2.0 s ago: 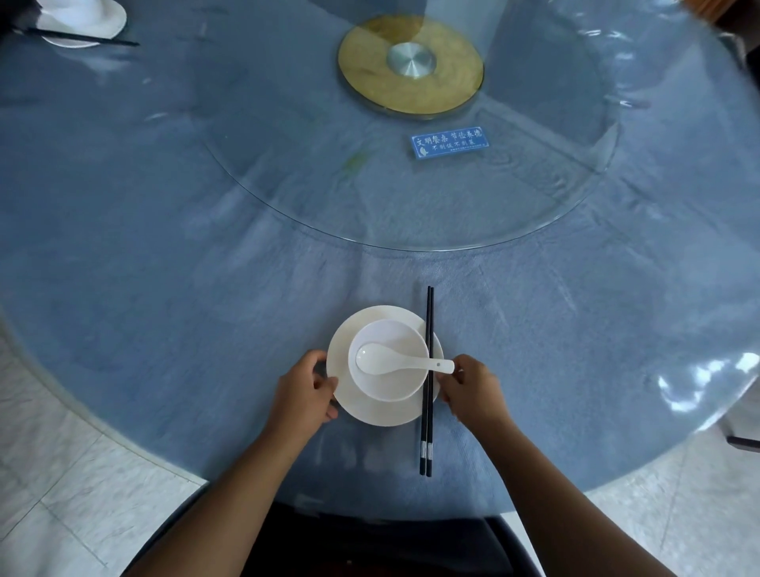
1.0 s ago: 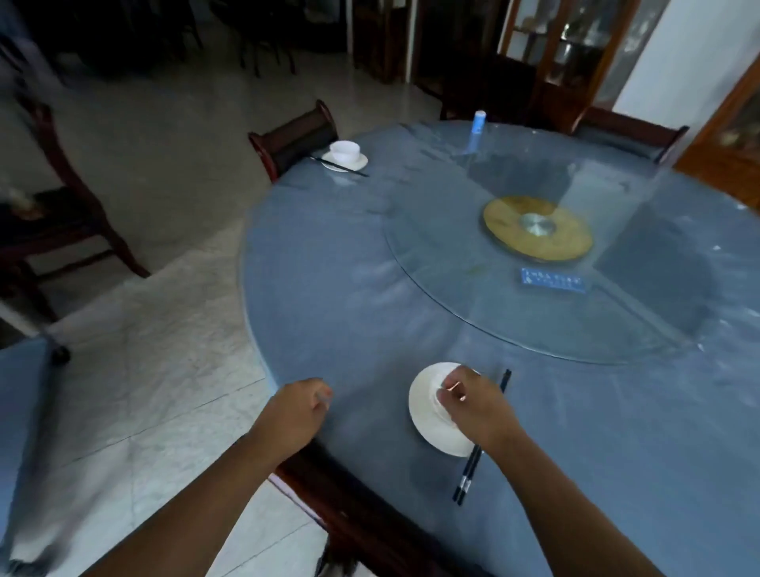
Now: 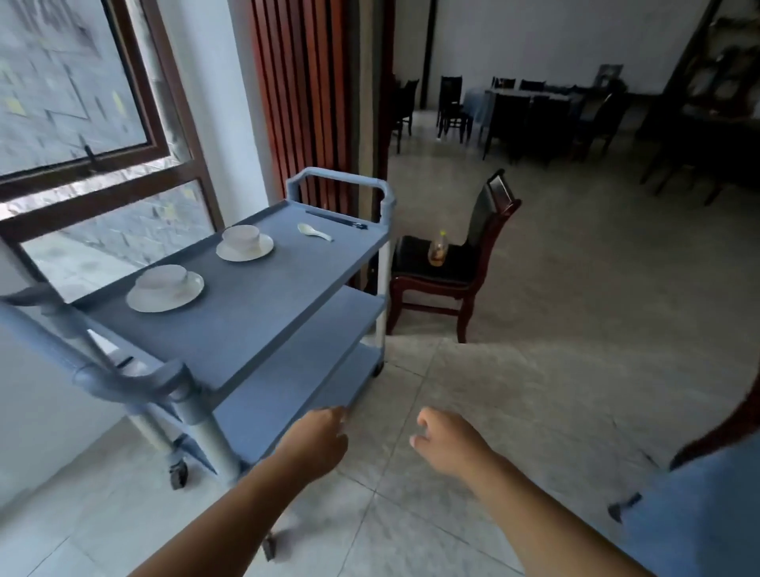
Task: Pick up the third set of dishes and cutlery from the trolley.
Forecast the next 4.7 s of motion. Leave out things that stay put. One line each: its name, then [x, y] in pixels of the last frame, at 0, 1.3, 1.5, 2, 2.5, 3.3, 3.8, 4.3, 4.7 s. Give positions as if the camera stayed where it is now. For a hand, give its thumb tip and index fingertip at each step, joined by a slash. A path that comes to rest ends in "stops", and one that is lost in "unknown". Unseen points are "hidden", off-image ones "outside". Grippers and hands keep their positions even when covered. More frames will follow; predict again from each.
white plate with bowl: [165, 288] [165, 288] [167, 288] [179, 280] [237, 240] [292, 217] stops
white soup spoon: [313, 232] [313, 232] [313, 232] [313, 232] [313, 232] [312, 227] [322, 218] [331, 217] [332, 218]
left hand: [341, 435]/[343, 421] [145, 310]/[146, 314] [134, 309]/[134, 311] [157, 304]/[146, 291] [223, 260]/[205, 249] [286, 226]/[265, 224] stops
right hand: [410, 435]/[423, 429] [208, 283]/[214, 281] [198, 278]/[202, 280] [212, 272]/[208, 267] [263, 236]/[260, 231] [314, 230]/[320, 228] [329, 221]/[331, 220] [337, 226]/[341, 222] [337, 224]/[341, 218]

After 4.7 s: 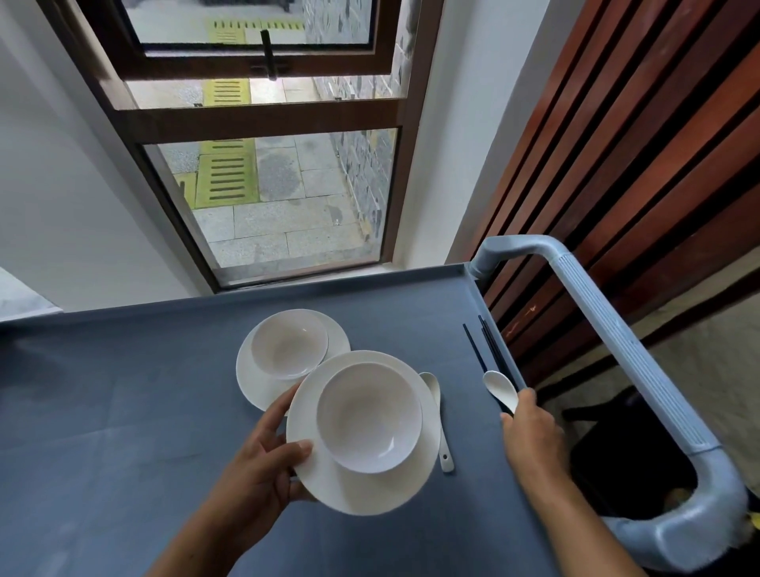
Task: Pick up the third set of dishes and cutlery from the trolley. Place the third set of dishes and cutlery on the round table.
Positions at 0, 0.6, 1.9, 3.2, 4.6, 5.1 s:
white plate with bowl: [365, 428] [368, 440] outside hidden hidden hidden
white soup spoon: [502, 391] [503, 394] [289, 459] hidden hidden hidden
pair of black chopsticks: [487, 363] [488, 363] [316, 504] hidden hidden hidden
left hand: [314, 454]/[312, 388] [316, 465]/[317, 396] outside unknown
right hand: [503, 413]/[520, 411] [506, 417]/[522, 417] [282, 509]/[295, 518] unknown

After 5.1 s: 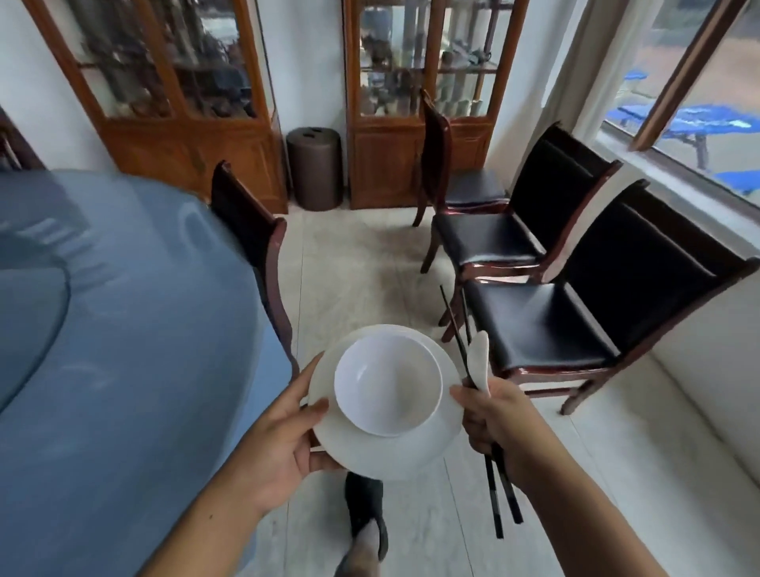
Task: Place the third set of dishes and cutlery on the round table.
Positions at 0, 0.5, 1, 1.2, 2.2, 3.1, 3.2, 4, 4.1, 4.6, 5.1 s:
white plate with bowl: [386, 397] [359, 218] [322, 160] [298, 157] [175, 207] [169, 257] stops
white soup spoon: [479, 362] [407, 193] [343, 138] [309, 133] [153, 194] [150, 241] [149, 237] [128, 213] [130, 217] [123, 241] [127, 247]
pair of black chopsticks: [482, 412] [413, 217] [355, 152] [325, 145] [178, 193] [166, 235] [167, 232] [144, 219] [146, 222] [167, 235] [169, 238]
left hand: [334, 408]/[332, 359] [331, 218]/[322, 202] [310, 164]/[292, 157] [291, 160]/[269, 157] [183, 210]/[155, 212] [172, 270]/[148, 281] [168, 269]/[148, 279] [180, 212]/[185, 215] [182, 214]/[186, 212] [198, 222]/[200, 218] [198, 226]/[208, 225]
right hand: [453, 394]/[471, 400] [396, 215]/[408, 212] [341, 154]/[351, 147] [312, 148]/[323, 139] [173, 201]/[174, 192] [163, 244]/[173, 233] [161, 239]/[171, 232] [139, 220]/[143, 223] [142, 223]/[147, 226] [138, 245]/[142, 238] [140, 248]/[145, 244]

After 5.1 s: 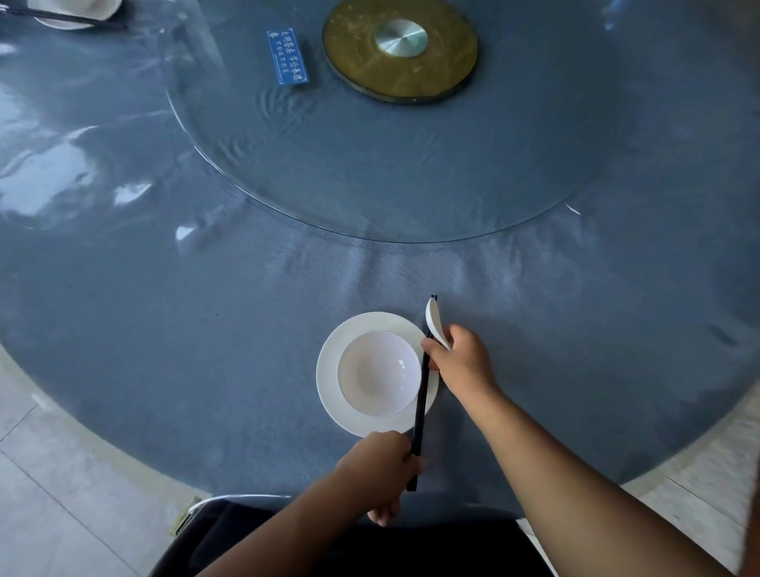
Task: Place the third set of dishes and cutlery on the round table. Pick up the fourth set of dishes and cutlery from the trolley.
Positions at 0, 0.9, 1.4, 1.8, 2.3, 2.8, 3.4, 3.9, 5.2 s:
white soup spoon: [436, 324] [430, 318] [433, 351] [390, 373] [375, 371] [368, 396] hidden hidden hidden
left hand: [413, 460]/[403, 482] [415, 448]/[404, 468] [329, 402]/[318, 416] [341, 376]/[349, 349] [344, 374]/[349, 359] [214, 486]/[207, 434] outside outside outside
right hand: [426, 342]/[434, 351] [422, 335]/[432, 347] [454, 363]/[431, 363] [418, 368]/[412, 345] [401, 365]/[419, 367] [362, 402]/[359, 378] outside outside outside

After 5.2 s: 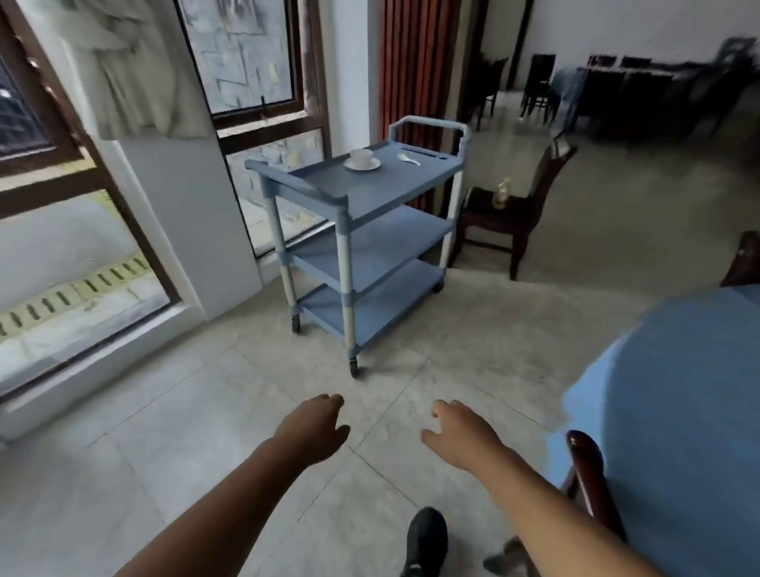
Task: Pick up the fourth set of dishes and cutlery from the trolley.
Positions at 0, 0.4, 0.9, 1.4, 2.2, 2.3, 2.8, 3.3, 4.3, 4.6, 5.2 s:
white plate with bowl: [362, 161] [362, 161] [362, 161] [362, 161] [362, 161] [364, 159] [363, 162] [379, 152] [391, 156] stops
pair of black chopsticks: [424, 151] [424, 151] [424, 151] [424, 151] [424, 151] [424, 151] [424, 151] [424, 151] [411, 148] [410, 154] [407, 147]
left hand: [348, 425]/[337, 407] [383, 285]/[378, 278] [407, 207]/[403, 206] [410, 180]/[403, 182] [358, 170]/[357, 174] [352, 170]/[355, 170] [351, 171]/[348, 169] [373, 155]/[365, 155] [383, 161]/[379, 158] stops
right hand: [419, 430]/[436, 420] [431, 293]/[441, 293] [423, 205]/[430, 209] [422, 174]/[424, 175] [383, 163]/[385, 165] [378, 160]/[381, 161] [376, 161]/[379, 159] [395, 148]/[395, 149] [421, 155]/[424, 153] [420, 157]/[425, 157] [407, 149]/[406, 149]

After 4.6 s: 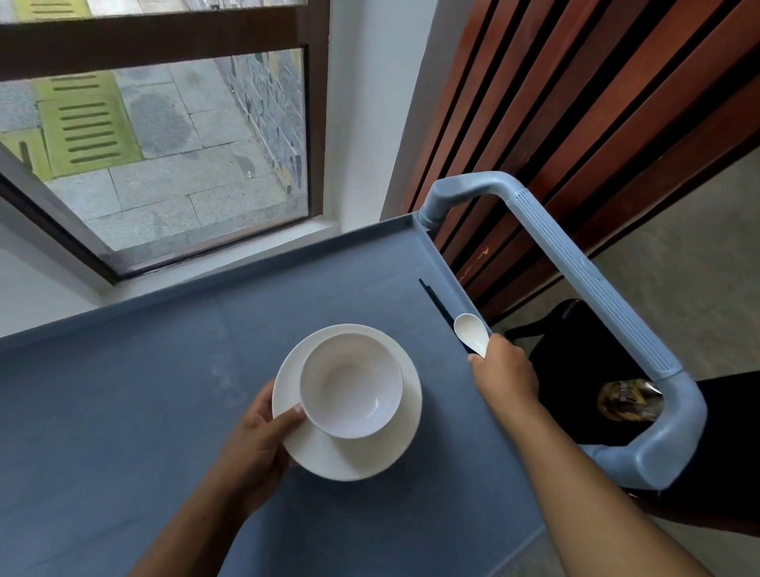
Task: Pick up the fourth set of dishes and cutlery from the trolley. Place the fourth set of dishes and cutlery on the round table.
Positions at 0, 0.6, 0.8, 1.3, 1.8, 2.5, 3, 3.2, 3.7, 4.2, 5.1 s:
white plate with bowl: [348, 399] [319, 439] [296, 524] outside hidden hidden hidden hidden hidden hidden hidden
white soup spoon: [473, 334] [425, 328] [375, 352] outside hidden hidden hidden hidden hidden hidden hidden
pair of black chopsticks: [449, 319] [428, 362] [387, 408] outside hidden hidden hidden hidden hidden hidden hidden
left hand: [308, 410]/[310, 371] [280, 473]/[263, 421] outside/[229, 525] unknown
right hand: [473, 355]/[490, 353] [427, 359]/[423, 362] [379, 400]/[371, 398] outside unknown

